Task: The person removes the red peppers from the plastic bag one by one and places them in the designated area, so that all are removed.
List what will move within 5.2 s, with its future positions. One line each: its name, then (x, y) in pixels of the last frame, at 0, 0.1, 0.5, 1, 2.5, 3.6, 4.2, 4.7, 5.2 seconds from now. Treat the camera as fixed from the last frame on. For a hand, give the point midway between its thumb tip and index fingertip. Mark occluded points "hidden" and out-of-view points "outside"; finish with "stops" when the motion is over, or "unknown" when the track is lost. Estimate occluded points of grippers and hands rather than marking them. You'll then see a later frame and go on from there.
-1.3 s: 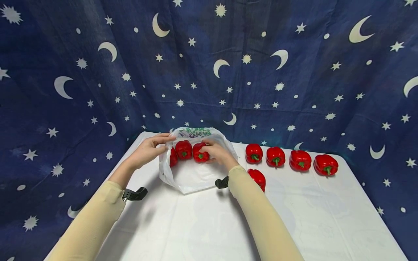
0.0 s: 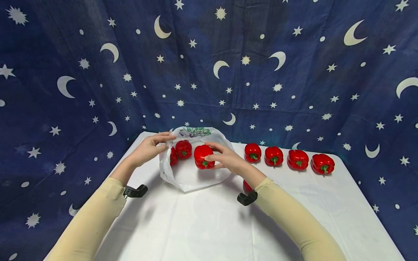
red bell pepper: (204, 157) (207, 157) (221, 159) (249, 159) (283, 178) (281, 183) stops
right hand: (206, 151) (208, 152) (224, 155) (253, 154) (289, 173) (285, 178) (285, 178) (286, 178) (291, 175)

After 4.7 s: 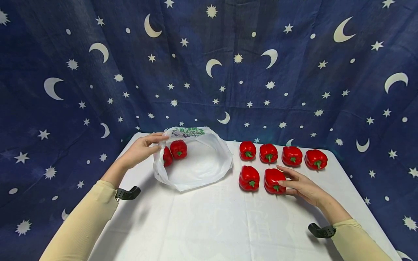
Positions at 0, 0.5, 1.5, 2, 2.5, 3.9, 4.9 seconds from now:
right hand: (280, 175) (285, 172) (275, 156) (248, 158) (215, 161) (192, 154) (185, 144)

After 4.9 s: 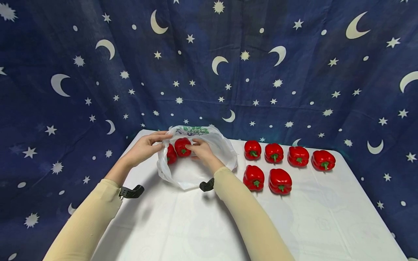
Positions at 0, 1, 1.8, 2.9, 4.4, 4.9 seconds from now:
red bell pepper: (183, 147) (183, 148) (185, 148) (192, 157) (201, 163) (225, 163)
right hand: (189, 142) (185, 141) (185, 142) (192, 151) (203, 158) (227, 158)

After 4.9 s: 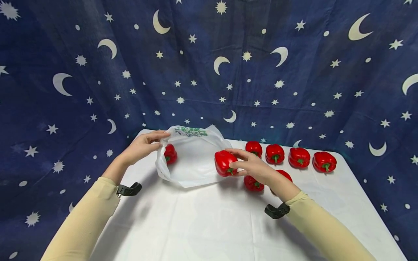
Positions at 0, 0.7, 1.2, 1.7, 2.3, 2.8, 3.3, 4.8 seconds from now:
red bell pepper: (226, 163) (258, 162) (277, 164) (299, 168) (313, 180) (313, 186) stops
right hand: (228, 159) (263, 157) (283, 158) (306, 163) (318, 173) (317, 179) (316, 181) (324, 179)

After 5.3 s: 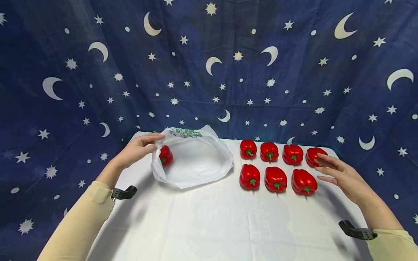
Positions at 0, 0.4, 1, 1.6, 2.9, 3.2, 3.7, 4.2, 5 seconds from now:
right hand: (321, 162) (304, 154) (261, 151) (223, 156) (176, 159) (173, 156) (168, 149) (166, 149) (163, 150)

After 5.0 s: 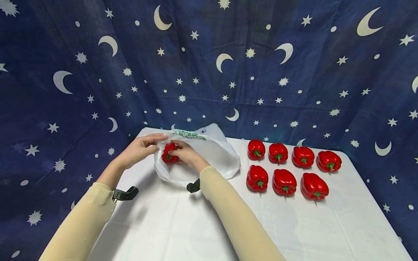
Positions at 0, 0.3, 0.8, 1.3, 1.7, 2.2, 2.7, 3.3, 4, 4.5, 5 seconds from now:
red bell pepper: (171, 153) (172, 153) (177, 156) (185, 160) (185, 160) (187, 161) (194, 162) (212, 162) (257, 160) (303, 160) (343, 173)
right hand: (170, 147) (171, 148) (177, 151) (184, 154) (184, 155) (187, 156) (194, 156) (215, 156) (263, 154) (312, 155) (354, 169)

